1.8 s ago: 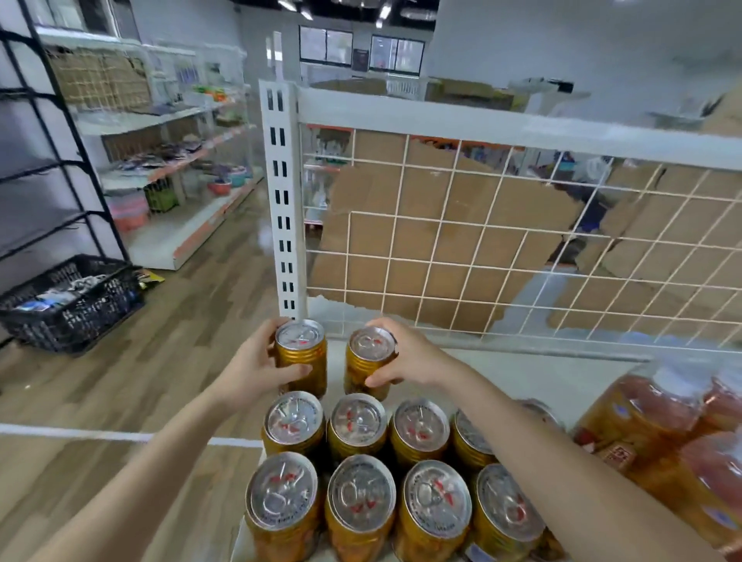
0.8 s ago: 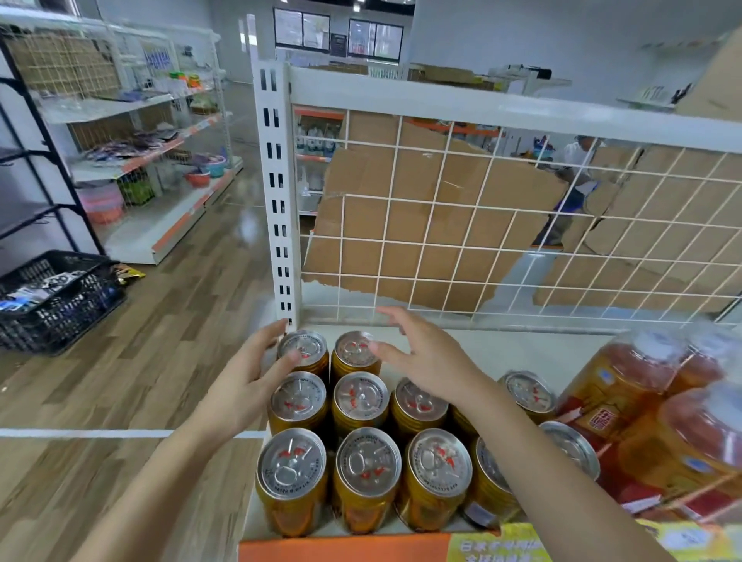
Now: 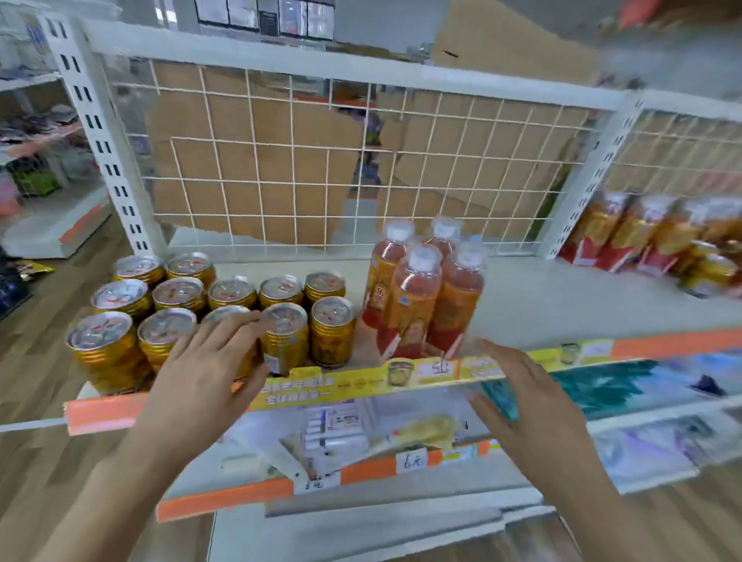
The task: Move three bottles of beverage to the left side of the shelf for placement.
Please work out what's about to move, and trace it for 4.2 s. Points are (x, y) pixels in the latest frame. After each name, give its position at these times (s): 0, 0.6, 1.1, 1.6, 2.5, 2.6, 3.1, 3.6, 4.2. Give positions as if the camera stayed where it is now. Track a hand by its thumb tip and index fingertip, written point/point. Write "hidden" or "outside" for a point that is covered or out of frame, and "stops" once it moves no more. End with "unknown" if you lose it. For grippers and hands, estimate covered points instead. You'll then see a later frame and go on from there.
orange tea bottle with white cap: (594, 228) (594, 228) (594, 228) (594, 228) (602, 226) (604, 227) (618, 250) (602, 274) (529, 284)
orange tea bottle with white cap: (632, 234) (632, 234) (632, 234) (632, 234) (641, 229) (639, 230) (653, 241) (667, 255) (577, 250)
left hand: (268, 362)/(268, 329) (553, 392)/(555, 363) (623, 301)/(611, 285) (608, 272)/(589, 261) (624, 209)/(599, 193) (623, 210)/(602, 197) (635, 232)/(604, 217) (618, 256)/(574, 245) (524, 276)/(496, 240)
right hand: (469, 387)/(471, 342) outside outside outside (636, 216)/(646, 189) (633, 218)/(641, 192) (645, 231)/(643, 212) (657, 252)/(641, 228) (560, 249)/(531, 224)

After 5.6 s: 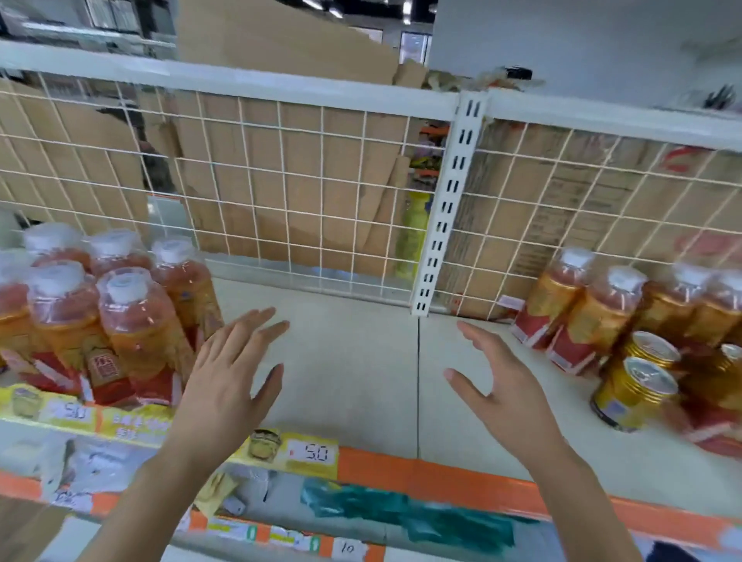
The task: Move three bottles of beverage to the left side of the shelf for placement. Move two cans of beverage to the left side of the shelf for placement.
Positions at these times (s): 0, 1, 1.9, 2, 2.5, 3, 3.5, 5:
gold beverage can: (632, 394) (632, 394) (617, 394) (613, 400) (491, 433) outside outside outside
gold beverage can: outside outside outside outside (741, 462) (477, 476) (147, 523) outside
left hand: (280, 361)/(286, 326) (568, 376)/(562, 349) (655, 423)/(618, 363) (649, 429)/(618, 370) (535, 453)/(492, 400) outside outside outside
right hand: (444, 367)/(453, 319) outside outside outside (706, 470)/(739, 429) (449, 501)/(476, 430) outside/(172, 455) outside

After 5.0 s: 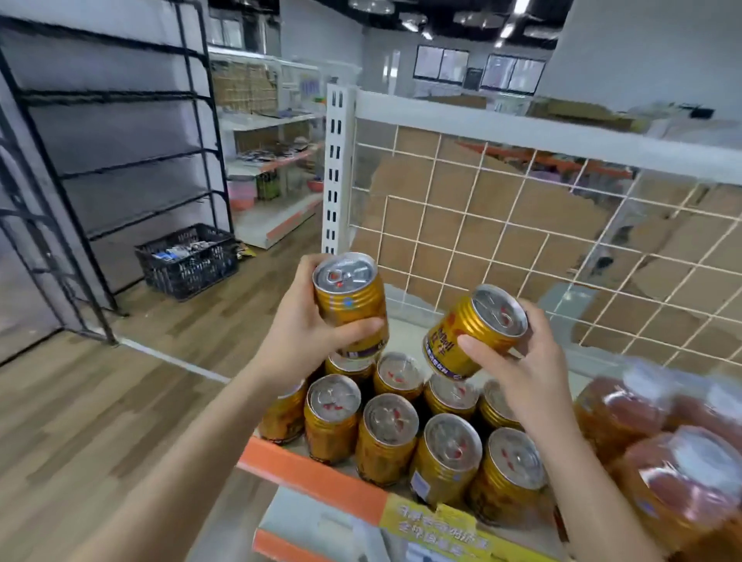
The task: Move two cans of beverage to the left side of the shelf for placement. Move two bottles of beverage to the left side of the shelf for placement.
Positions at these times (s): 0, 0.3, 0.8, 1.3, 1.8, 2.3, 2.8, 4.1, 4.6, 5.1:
gold beverage can: (351, 304) (410, 287) (417, 340) (414, 346) stops
gold beverage can: (475, 333) (469, 314) (455, 351) (453, 358) (455, 358) (455, 358) hidden hidden hidden hidden
left hand: (388, 329)/(350, 266) (428, 302)/(409, 258) (412, 359)/(423, 320) (421, 338)/(430, 322) (403, 344)/(414, 320) (414, 470)/(429, 428) outside outside outside outside
right hand: (454, 341)/(485, 294) (449, 312)/(480, 289) (437, 360)/(464, 331) (452, 340)/(465, 343) (480, 372)/(495, 342) outside unknown

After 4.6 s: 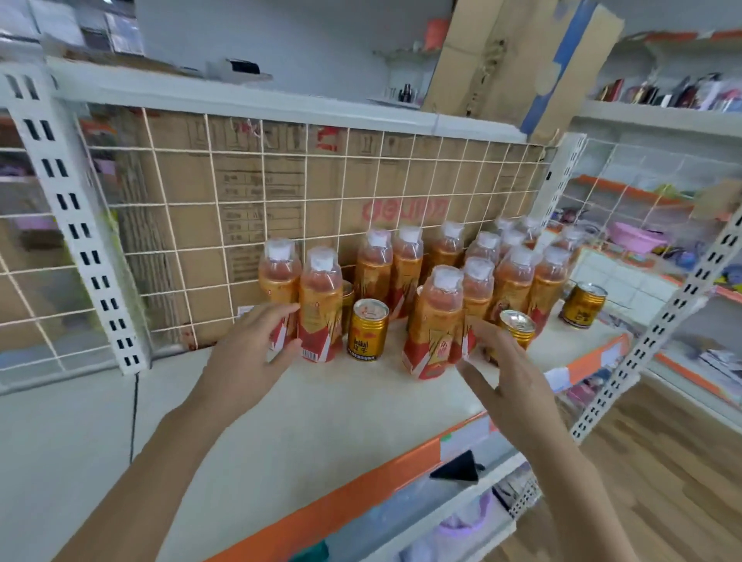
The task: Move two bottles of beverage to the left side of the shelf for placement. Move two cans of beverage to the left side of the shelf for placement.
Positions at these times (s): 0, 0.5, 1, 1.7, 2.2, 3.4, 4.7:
orange tea bottle with white cap: (320, 305) (323, 309) (327, 327) (70, 456) outside outside hidden
orange tea bottle with white cap: (435, 322) (429, 325) (427, 332) (252, 384) outside outside hidden
left hand: (297, 340)/(301, 304) (347, 274)/(320, 243) (351, 303)/(328, 260) (105, 421)/(36, 368) outside outside (278, 353)/(280, 315)
right hand: (456, 361)/(464, 321) (414, 289)/(447, 243) (416, 308)/(438, 277) (208, 378)/(230, 326) outside outside (421, 353)/(425, 321)

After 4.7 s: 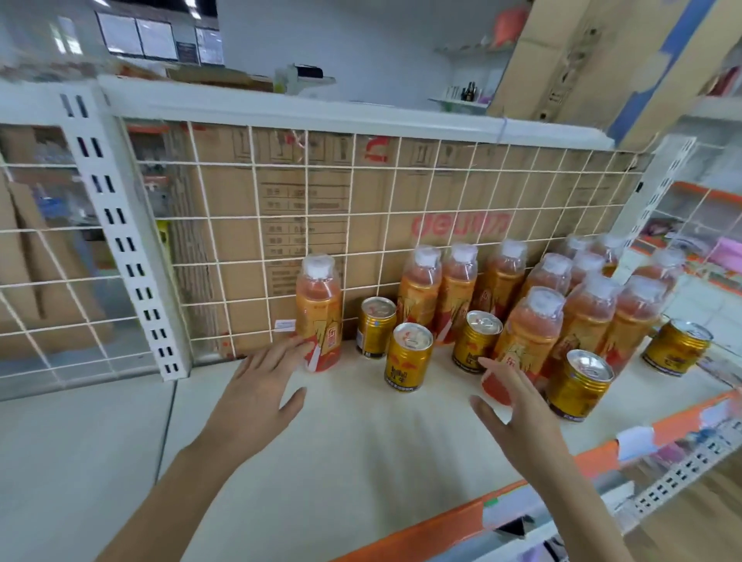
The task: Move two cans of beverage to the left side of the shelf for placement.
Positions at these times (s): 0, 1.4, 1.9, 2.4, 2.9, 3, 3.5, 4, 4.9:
gold beverage can: (376, 326) (341, 399) (193, 507) outside hidden hidden hidden hidden hidden
gold beverage can: (408, 356) (456, 396) (453, 455) outside outside outside hidden hidden hidden
left hand: (308, 381)/(313, 339) (362, 412)/(342, 360) (229, 516)/(187, 468) outside unknown
right hand: (467, 397)/(475, 359) (438, 412)/(453, 368) (431, 474)/(454, 413) outside/(297, 555) outside outside unknown

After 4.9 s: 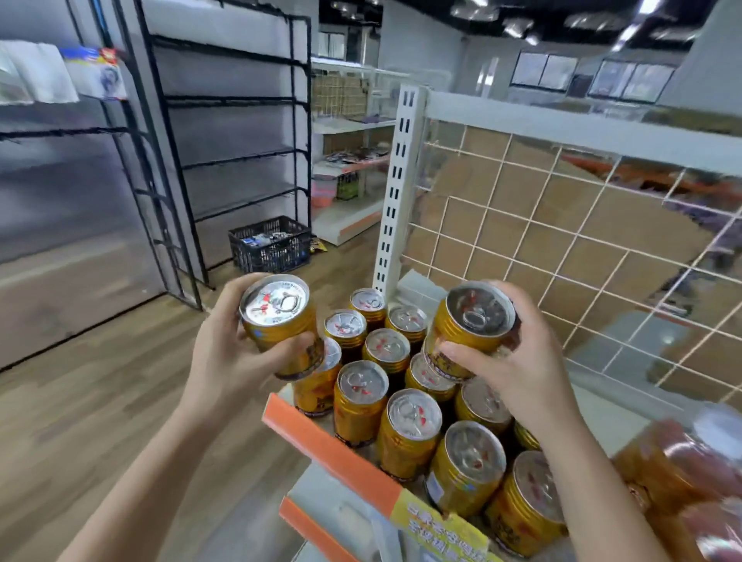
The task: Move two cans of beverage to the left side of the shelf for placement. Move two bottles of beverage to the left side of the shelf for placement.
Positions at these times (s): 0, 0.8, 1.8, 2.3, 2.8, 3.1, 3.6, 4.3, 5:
gold beverage can: (282, 326) (392, 275) (386, 286) (386, 286) hidden hidden hidden hidden hidden
gold beverage can: (468, 330) (429, 290) (421, 301) (421, 301) hidden hidden hidden hidden hidden
left hand: (314, 344)/(288, 281) (396, 292)/(402, 262) (373, 295)/(384, 268) (375, 462)/(394, 421) outside unknown
right hand: (437, 350)/(469, 286) (415, 302)/(434, 277) (434, 306)/(456, 284) outside unknown

